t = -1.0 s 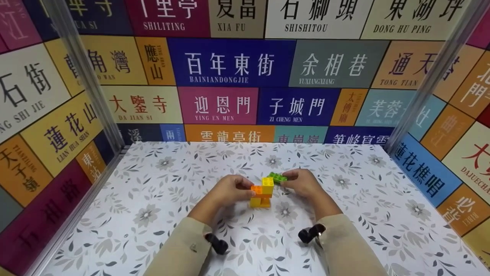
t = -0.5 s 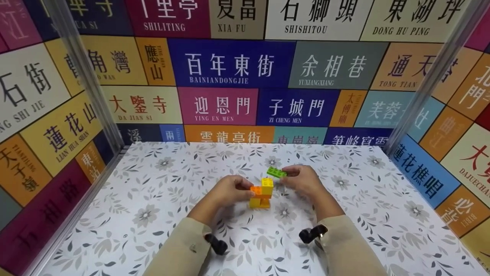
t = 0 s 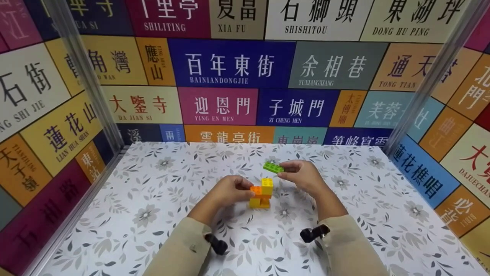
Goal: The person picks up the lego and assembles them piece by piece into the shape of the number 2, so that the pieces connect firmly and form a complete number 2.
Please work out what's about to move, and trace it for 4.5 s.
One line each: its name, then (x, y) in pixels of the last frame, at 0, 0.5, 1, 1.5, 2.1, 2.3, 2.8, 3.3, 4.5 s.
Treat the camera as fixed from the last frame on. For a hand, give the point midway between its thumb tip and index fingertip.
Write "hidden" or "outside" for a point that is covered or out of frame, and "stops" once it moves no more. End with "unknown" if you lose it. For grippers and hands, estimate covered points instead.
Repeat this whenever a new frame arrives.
green lego brick: (273, 167) (269, 168) (263, 174) (262, 180) stops
right hand: (282, 166) (278, 167) (273, 172) (273, 176) (271, 176) (271, 176) (271, 176) (273, 175) (274, 189)

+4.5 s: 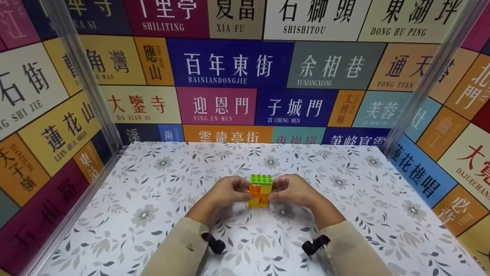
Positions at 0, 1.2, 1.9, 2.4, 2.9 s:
green lego brick: (261, 179) (261, 170) (260, 167) (260, 171) (259, 176)
right hand: (273, 189) (275, 182) (276, 179) (275, 183) (274, 185)

